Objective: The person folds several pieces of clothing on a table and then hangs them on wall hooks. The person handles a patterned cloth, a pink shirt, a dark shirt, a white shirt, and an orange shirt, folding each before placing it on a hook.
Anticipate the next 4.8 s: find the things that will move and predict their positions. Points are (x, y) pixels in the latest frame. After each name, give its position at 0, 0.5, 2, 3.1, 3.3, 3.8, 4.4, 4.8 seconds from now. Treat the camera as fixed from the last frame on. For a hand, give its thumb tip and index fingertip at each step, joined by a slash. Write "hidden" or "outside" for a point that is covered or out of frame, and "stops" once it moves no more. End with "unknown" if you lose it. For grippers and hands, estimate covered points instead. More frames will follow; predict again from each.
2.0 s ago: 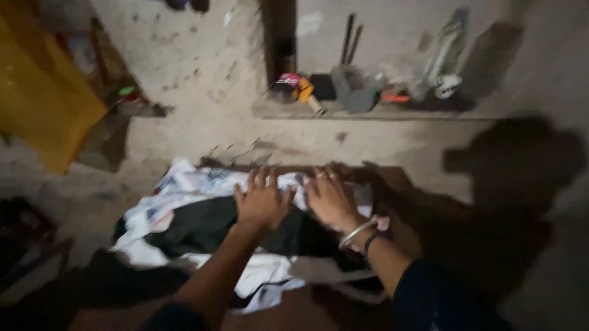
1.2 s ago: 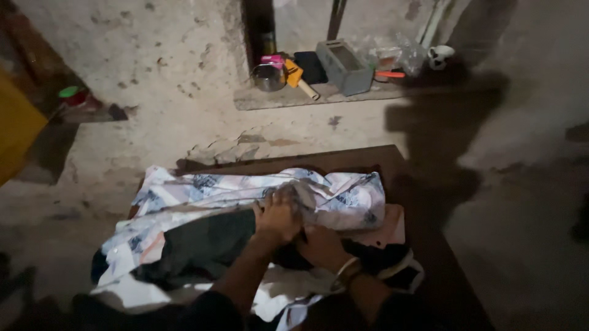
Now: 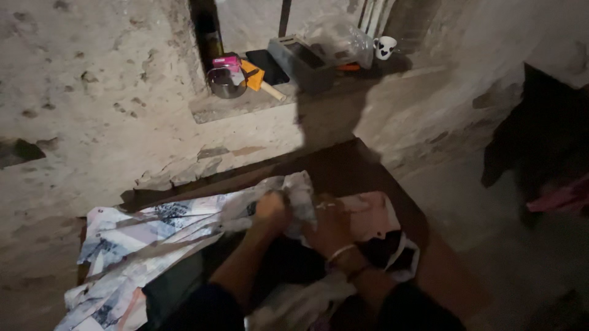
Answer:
blue and white patterned shirt: (193, 225) (190, 235) (542, 176) outside outside outside outside outside
left hand: (288, 204)/(285, 198) (298, 189)/(297, 172) outside/(588, 52) outside outside outside outside outside
right hand: (309, 227)/(314, 220) (309, 185)/(310, 173) (584, 54)/(576, 40) outside outside outside outside outside

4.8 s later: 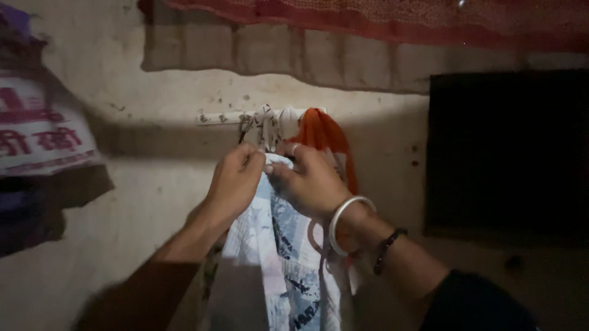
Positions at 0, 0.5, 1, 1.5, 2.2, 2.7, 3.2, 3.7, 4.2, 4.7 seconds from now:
blue and white patterned shirt: (276, 253) (271, 210) (264, 196) (256, 200) (260, 212) (254, 225) (246, 260) stops
left hand: (260, 153)/(264, 164) (256, 125)/(253, 129) (258, 114)/(252, 117) (248, 113)/(247, 111) (247, 127)/(250, 120) (237, 135)/(234, 129) (231, 160)/(219, 145) (226, 184)/(214, 158) (159, 257)/(137, 214) outside
right hand: (266, 166)/(270, 162) (264, 133)/(266, 132) (262, 119)/(265, 116) (255, 111)/(258, 114) (247, 124)/(255, 124) (246, 131)/(247, 122) (241, 151)/(242, 146) (240, 172)/(238, 163) (181, 234)/(187, 213) outside

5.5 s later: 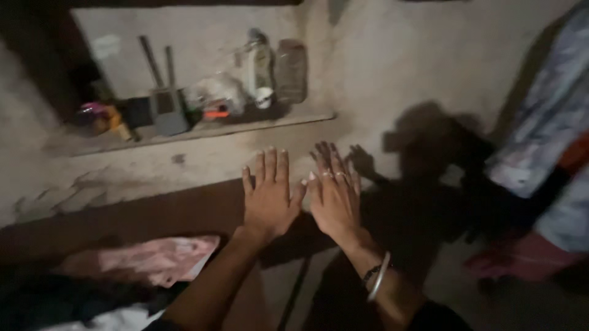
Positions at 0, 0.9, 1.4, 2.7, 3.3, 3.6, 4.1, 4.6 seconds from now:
left hand: (303, 185)/(280, 151) (171, 263)/(149, 237) (140, 270)/(132, 241) (93, 280)/(88, 254) (64, 310)/(67, 288) (63, 311)/(63, 291) (44, 329)/(46, 302) outside/(36, 305)
right hand: (313, 177)/(318, 151) (177, 256)/(188, 231) (136, 267)/(146, 254) (66, 282)/(80, 269) (60, 307)/(79, 287) (44, 308)/(60, 289) (34, 313)/(48, 299) (39, 315)/(50, 293)

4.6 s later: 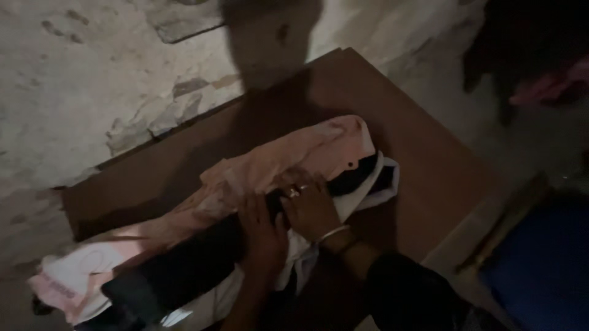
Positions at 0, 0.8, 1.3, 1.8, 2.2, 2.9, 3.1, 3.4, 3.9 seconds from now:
pink printed shirt: (230, 188) (230, 188) (230, 188) (230, 188) (230, 188) (230, 188) (265, 167) (266, 168) (260, 173)
left hand: (280, 216)/(259, 194) (283, 216)/(263, 192) (297, 209)/(278, 188) (300, 205)/(281, 182) (298, 206)/(285, 185) (332, 202)/(329, 181) (340, 191)/(326, 195) (346, 172)/(337, 166) (343, 114)/(344, 94)
right hand: (285, 197)/(279, 177) (288, 201)/(284, 186) (301, 193)/(298, 173) (305, 188)/(303, 168) (307, 191)/(305, 171) (342, 193)/(341, 182) (348, 192)/(350, 184) (376, 135)/(372, 134) (370, 119)/(363, 113)

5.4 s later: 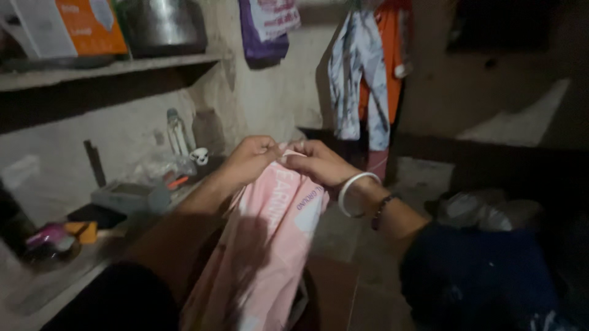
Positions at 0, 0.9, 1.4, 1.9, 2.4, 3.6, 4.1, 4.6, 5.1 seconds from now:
pink printed shirt: (262, 244) (408, 105) (460, 64) (472, 38) (467, 19) (444, 2) outside outside (388, 4)
left hand: (283, 147)/(280, 158) (408, 33)/(397, 51) outside/(460, 13) outside outside outside outside outside outside
right hand: (288, 160)/(288, 166) (435, 17)/(432, 21) outside outside outside outside outside outside outside

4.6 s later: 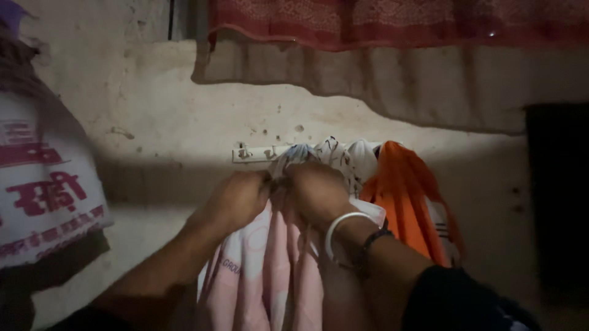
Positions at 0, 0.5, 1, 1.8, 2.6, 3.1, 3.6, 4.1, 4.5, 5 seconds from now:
pink printed shirt: (276, 262) (262, 262) (260, 262) (247, 236) (231, 247) outside stops
left hand: (271, 184)/(267, 187) (252, 185)/(251, 188) (253, 186)/(253, 183) (240, 138)/(230, 142) (237, 180)/(241, 180) (218, 199)/(217, 184) (291, 230)/(267, 196) outside/(347, 258) unknown
right hand: (280, 188)/(289, 186) (261, 181)/(264, 181) (263, 182)/(266, 181) (247, 132)/(251, 129) (234, 188)/(243, 175) (245, 191)/(260, 187) (307, 219)/(309, 217) outside/(442, 264) unknown

